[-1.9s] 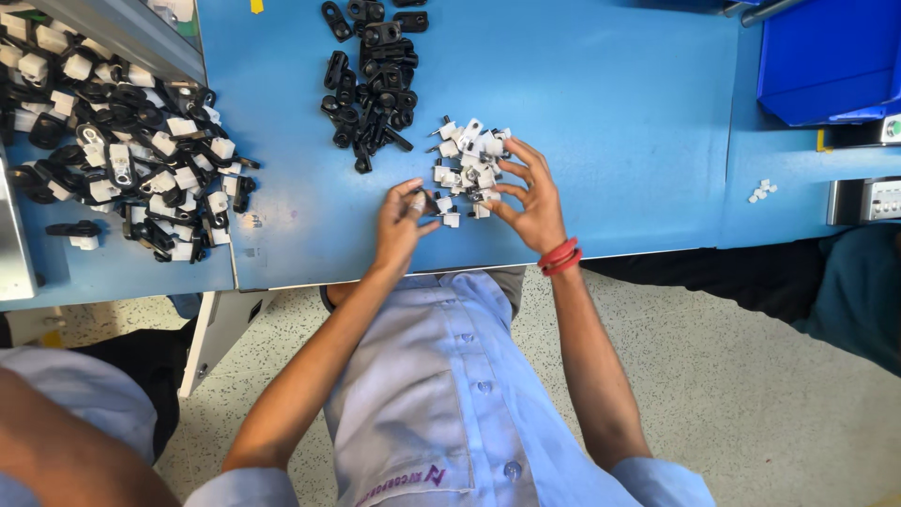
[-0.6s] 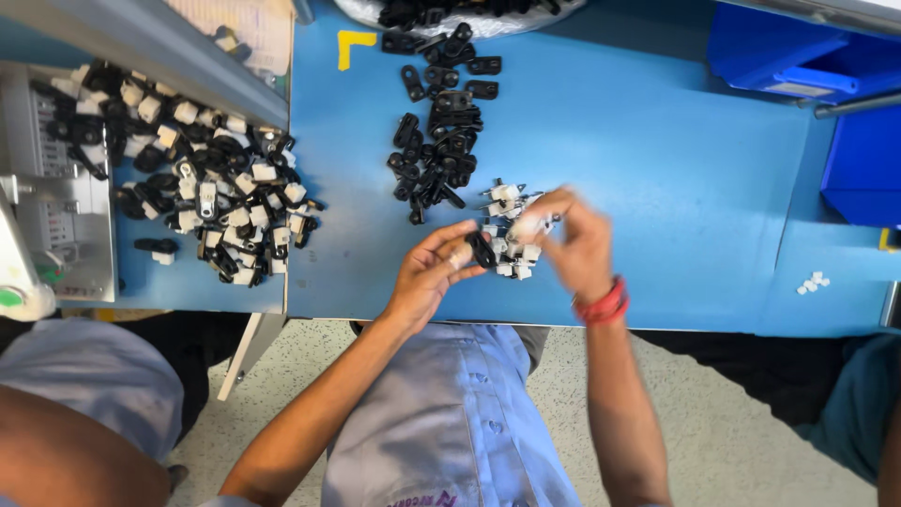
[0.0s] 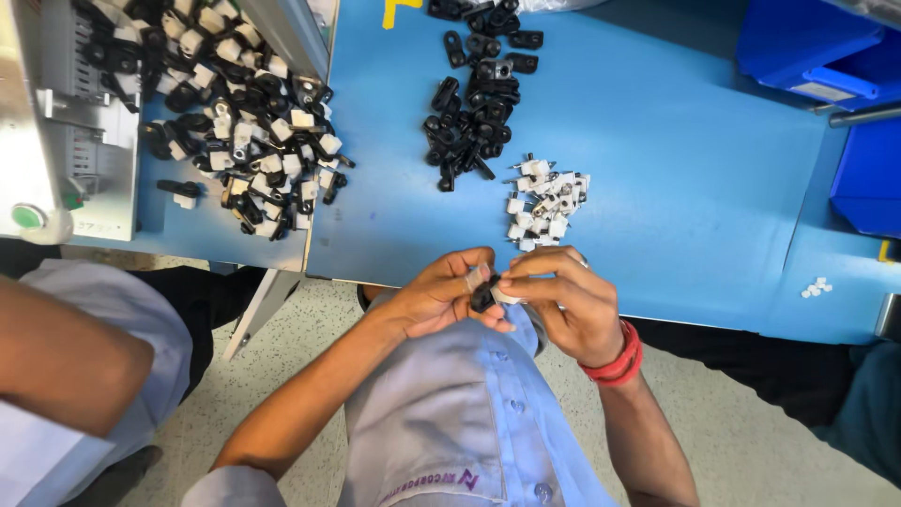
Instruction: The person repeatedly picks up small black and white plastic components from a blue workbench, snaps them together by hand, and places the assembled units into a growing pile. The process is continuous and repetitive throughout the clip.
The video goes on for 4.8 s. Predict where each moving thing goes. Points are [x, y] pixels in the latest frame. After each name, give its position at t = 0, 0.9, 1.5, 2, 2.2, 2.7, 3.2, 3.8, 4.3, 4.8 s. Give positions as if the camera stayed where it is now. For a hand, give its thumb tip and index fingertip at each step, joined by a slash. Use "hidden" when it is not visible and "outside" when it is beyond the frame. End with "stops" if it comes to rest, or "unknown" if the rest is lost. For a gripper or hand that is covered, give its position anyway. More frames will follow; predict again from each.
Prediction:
black plastic housing: [483, 296] [459, 263] [441, 251] [434, 267] [442, 257] [464, 236] [455, 242] hidden hidden hidden
white plastic switch component: [505, 292] [466, 274] [465, 255] [442, 283] [451, 280] [468, 261] [471, 250] hidden hidden hidden
left hand: [479, 270]/[484, 281] [452, 270]/[459, 273] [416, 248]/[435, 248] [421, 246]/[429, 250] [419, 227]/[436, 242] [453, 257]/[462, 222] [448, 258]/[455, 225] [188, 77]/[149, 45] [483, 165]/[490, 156] [391, 212]/[387, 194]
right hand: [522, 289]/[510, 283] [457, 287]/[477, 266] [442, 260]/[462, 244] [432, 302]/[445, 267] [434, 300]/[449, 265] [447, 286]/[473, 244] [472, 270]/[482, 216] [488, 262]/[495, 232] [534, 158]/[540, 143] [497, 159]/[524, 142]

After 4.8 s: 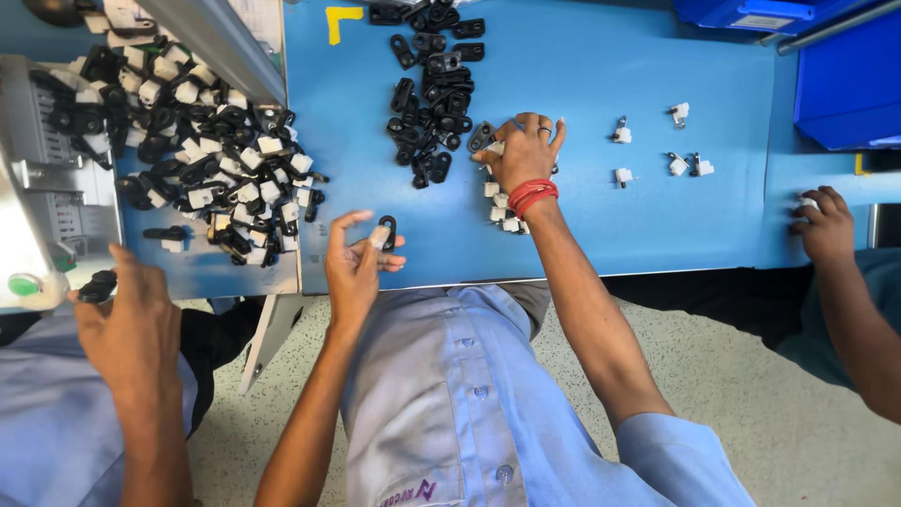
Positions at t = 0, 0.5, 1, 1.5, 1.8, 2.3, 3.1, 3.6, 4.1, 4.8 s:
black plastic housing: [386, 232] [418, 225] [397, 219] [395, 226] [425, 234] [460, 264] [470, 249] [503, 260] [515, 260] [497, 257]
white plastic switch component: hidden [457, 226] [435, 221] [430, 236] [442, 235] [473, 255] [484, 266] [518, 265] [541, 276] [503, 288]
left hand: [383, 227]/[376, 211] [416, 224]/[417, 208] [391, 206]/[391, 187] [391, 223]/[389, 202] [425, 245]/[417, 220] [449, 260]/[449, 245] [463, 268]/[464, 242] [472, 272]/[480, 261] [483, 266]/[493, 260] [483, 266]/[490, 249]
right hand: [477, 158]/[499, 137] [461, 235]/[453, 216] [447, 218]/[444, 199] [424, 245]/[418, 224] [455, 234]/[443, 217] [478, 257]/[470, 241] [478, 284]/[487, 251] [497, 273]/[534, 253] [515, 275]/[551, 265] [484, 308]/[511, 270]

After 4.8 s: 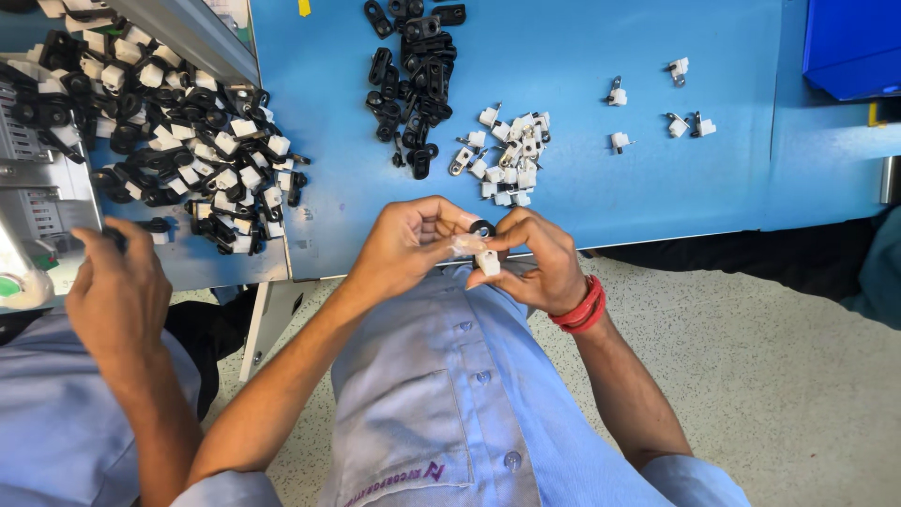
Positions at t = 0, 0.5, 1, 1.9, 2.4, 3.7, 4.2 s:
black plastic housing: [481, 230] [502, 229] [302, 202] hidden hidden hidden hidden
white plastic switch component: [489, 262] [504, 254] [310, 169] hidden hidden hidden hidden
black plastic housing: [420, 163] [420, 163] [420, 163] [456, 222] [483, 233] [513, 243] [523, 242]
white plastic switch component: hidden hidden hidden [471, 219] [512, 230] [517, 254] [530, 251]
left hand: [469, 241]/[475, 223] [477, 249]/[488, 220] [305, 199]/[279, 156] [439, 228]/[444, 201] [465, 242]/[463, 207] [483, 255]/[501, 248] [482, 267]/[494, 250]
right hand: [470, 284]/[495, 242] [478, 276]/[513, 236] [482, 246]/[485, 209] [476, 225]/[472, 207] [508, 235]/[524, 204] [504, 272]/[527, 241] [507, 266]/[546, 240]

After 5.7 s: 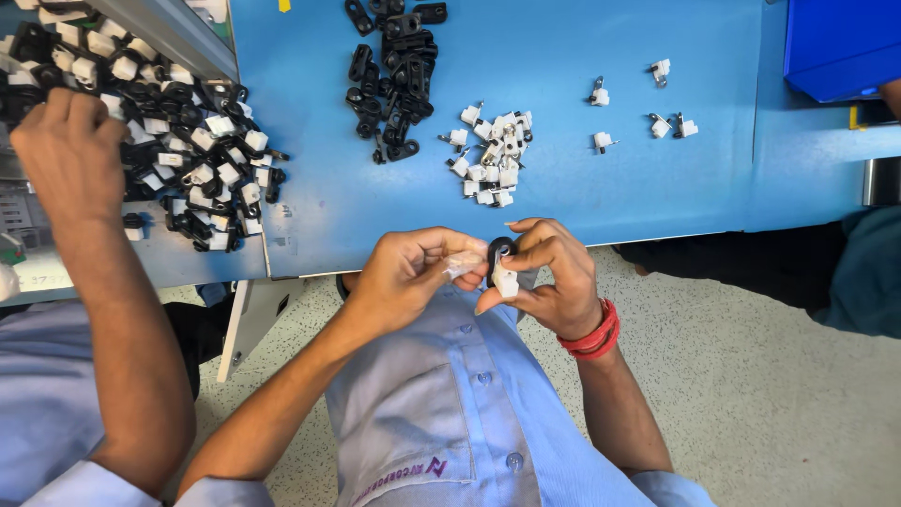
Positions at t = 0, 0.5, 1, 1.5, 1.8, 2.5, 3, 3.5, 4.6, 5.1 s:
black plastic housing: [501, 252] [479, 246] hidden hidden hidden hidden hidden hidden hidden hidden
white plastic switch component: [505, 279] [493, 248] hidden hidden hidden hidden hidden hidden hidden hidden
black plastic housing: [403, 151] [403, 151] [403, 151] [385, 150] [433, 181] [457, 278] [464, 291] [469, 253] [494, 261] [438, 266]
white plastic switch component: [504, 199] [504, 199] [504, 199] [502, 212] [505, 204] [479, 266] [474, 278] [483, 271] [547, 280] [475, 285]
left hand: [464, 263]/[479, 252] [465, 261]/[477, 228] [136, 165]/[102, 125] [395, 156]/[393, 149] [408, 194]/[421, 180] [450, 251]/[471, 270] [464, 266]/[466, 259] [467, 277]/[466, 244] [391, 266]/[395, 256] [366, 259]/[365, 258]
right hand: [479, 310]/[515, 263] [484, 259]/[488, 229] [500, 200]/[512, 182] [492, 217]/[516, 206] [496, 213]/[507, 190] [483, 270]/[478, 247] [487, 278]/[486, 259] [477, 290]/[490, 253] [482, 275]/[500, 270] [443, 300]/[441, 280]

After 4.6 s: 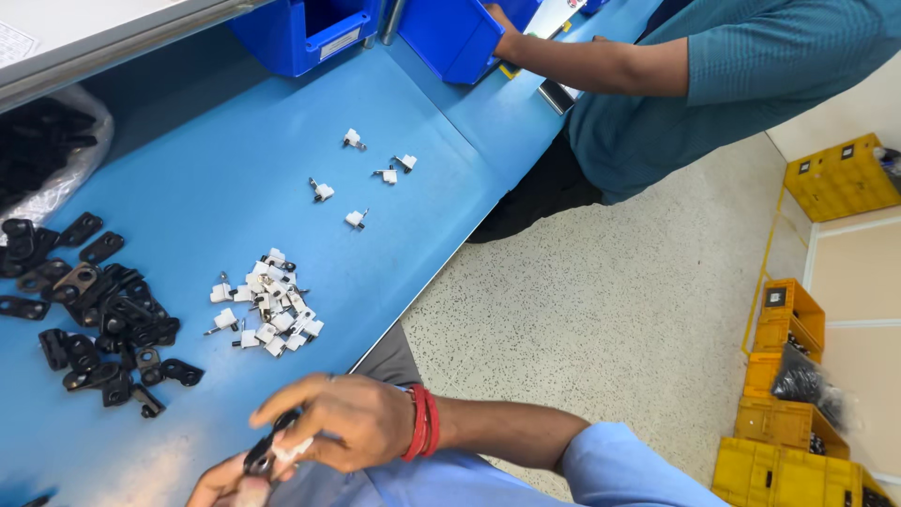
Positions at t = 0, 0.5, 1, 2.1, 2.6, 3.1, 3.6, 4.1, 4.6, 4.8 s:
black plastic housing: [268, 448] [250, 479] [276, 448] [257, 443] hidden hidden hidden hidden hidden hidden
white plastic switch component: [291, 448] [274, 481] [303, 463] [276, 428] hidden hidden hidden hidden hidden hidden
black plastic housing: [182, 372] [182, 372] [182, 372] [182, 372] [182, 372] [182, 372] [183, 363] [176, 457] [215, 453] [236, 443]
left hand: [259, 474]/[258, 459] [236, 486]/[238, 483] [282, 459]/[279, 441] [247, 469]/[232, 442] outside [210, 399]/[185, 372] [196, 376]/[171, 357] [193, 471]/[125, 469] [207, 473]/[185, 444] [239, 464]/[212, 432]
right hand: [288, 451]/[292, 438] [289, 491]/[270, 478] [301, 496]/[288, 453] [283, 462]/[237, 422] unknown

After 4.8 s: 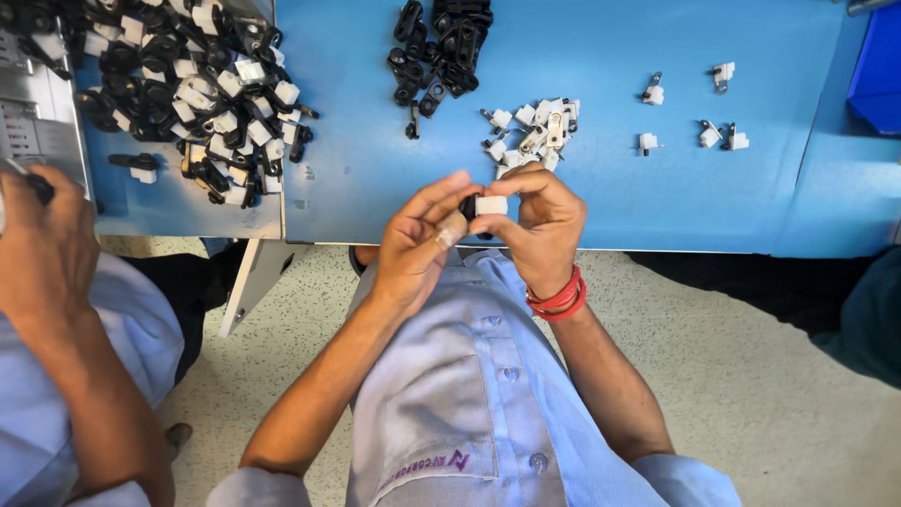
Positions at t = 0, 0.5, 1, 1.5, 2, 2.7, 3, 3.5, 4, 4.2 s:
black plastic housing: [470, 210] [511, 259] [517, 230] [540, 229] [537, 225] [523, 239] [519, 244] [528, 235] [303, 115] hidden
white plastic switch component: [491, 206] [524, 252] [514, 229] [528, 229] [538, 231] [516, 267] [515, 263] [521, 257] [315, 101] hidden
left hand: [455, 225]/[459, 184] [485, 239]/[493, 243] [489, 238]/[483, 215] [495, 233]/[499, 229] [501, 223]/[512, 221] [495, 238]/[499, 232] [473, 235]/[491, 227] [484, 240]/[500, 221] [308, 136]/[298, 115] [218, 81]/[180, 30]
right hand: [469, 219]/[490, 189] [526, 249]/[519, 235] [507, 245]/[519, 204] [515, 241]/[551, 227] [526, 232]/[556, 219] [487, 289]/[521, 249] [485, 291]/[519, 250] [488, 282]/[529, 238] [492, 177]/[504, 143] [483, 131]/[499, 107]

